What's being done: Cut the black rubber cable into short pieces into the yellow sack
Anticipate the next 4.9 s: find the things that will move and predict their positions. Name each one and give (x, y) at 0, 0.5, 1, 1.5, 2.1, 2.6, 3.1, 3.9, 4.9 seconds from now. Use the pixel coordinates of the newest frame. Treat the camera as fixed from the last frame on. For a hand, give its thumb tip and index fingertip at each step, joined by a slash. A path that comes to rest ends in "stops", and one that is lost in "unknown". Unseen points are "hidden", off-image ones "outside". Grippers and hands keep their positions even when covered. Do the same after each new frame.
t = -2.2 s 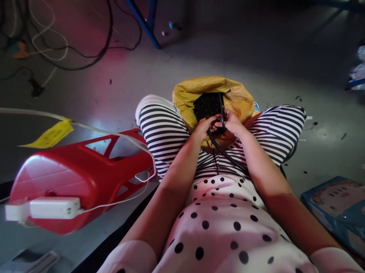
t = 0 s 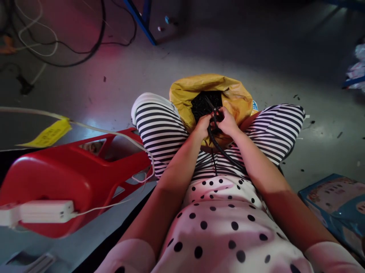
black scissors: hidden (220, 111) (222, 114) (220, 120) (219, 121) (219, 121) (219, 121) (218, 127) (216, 133)
left hand: (216, 111)/(216, 115) (217, 111)/(216, 117) (207, 110)/(207, 109) (207, 109)/(206, 107) (210, 110)/(209, 108) (211, 111)/(210, 109) (212, 114)/(213, 111) (211, 121)/(211, 120) (209, 124)/(209, 125)

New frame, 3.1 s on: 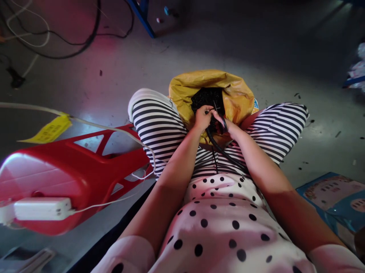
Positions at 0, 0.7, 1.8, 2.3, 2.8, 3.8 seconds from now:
black scissors: (220, 118) (218, 125) (216, 130) (216, 131) (218, 127) (223, 118)
left hand: (213, 111)/(213, 108) (211, 118)/(211, 118) (209, 121)/(209, 122) (205, 117)/(207, 120) (201, 113)/(207, 117) (211, 112)/(213, 115)
right hand: (212, 111)/(213, 123) (207, 120)/(215, 130) (208, 131)/(216, 135) (213, 129)/(219, 129) unknown

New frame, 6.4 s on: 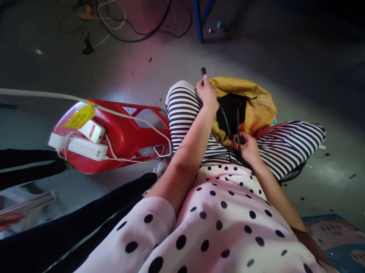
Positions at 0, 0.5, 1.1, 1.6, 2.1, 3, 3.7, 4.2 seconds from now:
black scissors: (238, 133) (245, 130) (243, 127) (242, 128) (239, 129) (238, 129) (238, 127) (235, 126)
black ribbed rubber cable: (222, 114) (213, 132) (209, 137) (210, 140) stops
left hand: (203, 72)/(211, 77) (231, 99)/(230, 102) (229, 108)/(233, 108) (232, 110)/(235, 107) (233, 111)/(235, 109) (232, 112)/(234, 111) (231, 116)/(234, 114) (230, 118)/(232, 116)
right hand: (226, 141)/(234, 140) (232, 138)/(238, 135) (236, 126)/(238, 133) (235, 127)/(238, 135) (231, 129)/(235, 136) (230, 129)/(235, 136) (232, 123)/(234, 136) (227, 121)/(228, 133)

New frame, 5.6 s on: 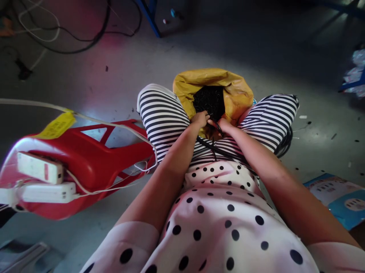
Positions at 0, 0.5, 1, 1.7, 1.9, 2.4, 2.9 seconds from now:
black scissors: (216, 124) (215, 124) (218, 117) stops
left hand: (209, 116)/(208, 117) (207, 117)/(205, 119) (205, 108)/(207, 109) (205, 104)/(207, 105) (205, 104)/(207, 105) (206, 105)/(207, 104) (207, 108)/(209, 106)
right hand: (204, 121)/(212, 128) (206, 121)/(213, 129) (209, 114)/(215, 126) (207, 116)/(214, 124) stops

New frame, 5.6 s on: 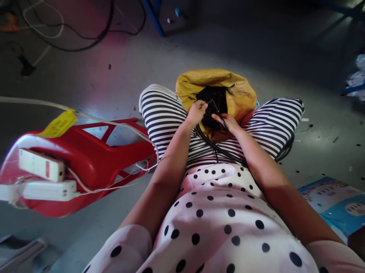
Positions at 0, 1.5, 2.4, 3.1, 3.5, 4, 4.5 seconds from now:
black scissors: (220, 116) (218, 119) (218, 127) (220, 122) (220, 115) (221, 117) (218, 117)
black ribbed rubber cable: (201, 134) (201, 138) (202, 138) (203, 134) (203, 131) (203, 127) (203, 127)
left hand: (206, 105)/(208, 107) (210, 116)/(213, 117) (211, 120)/(209, 123) (207, 109)/(207, 112) (203, 102)/(203, 104) (214, 98)/(206, 104) (217, 103)/(204, 102)
right hand: (211, 115)/(216, 123) (210, 116)/(215, 127) (206, 126)/(215, 132) (211, 120)/(219, 125) (215, 123)/(220, 120) (213, 126)/(213, 123) (212, 121)/(213, 123)

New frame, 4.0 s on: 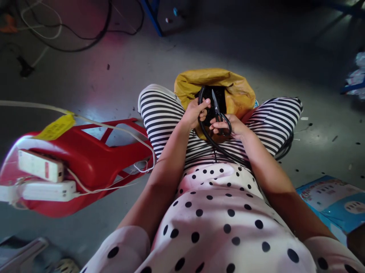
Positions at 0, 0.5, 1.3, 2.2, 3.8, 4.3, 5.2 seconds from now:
black scissors: (220, 116) (217, 116) (220, 114) (260, 124) (243, 107) (226, 116) hidden
black ribbed rubber cable: (202, 127) (202, 127) (201, 126) (203, 129) (202, 136) (208, 139) (211, 141)
left hand: (212, 98)/(205, 104) (216, 103)/(202, 101) (214, 95)/(202, 102) (212, 93)/(203, 103) (226, 105)/(208, 105) (234, 102)/(218, 106) (236, 109)/(221, 106)
right hand: (212, 125)/(212, 122) (211, 120)/(212, 123) (224, 112)/(218, 122) (273, 133)/(257, 140) (250, 99)/(224, 114) (231, 107)/(222, 120) unknown

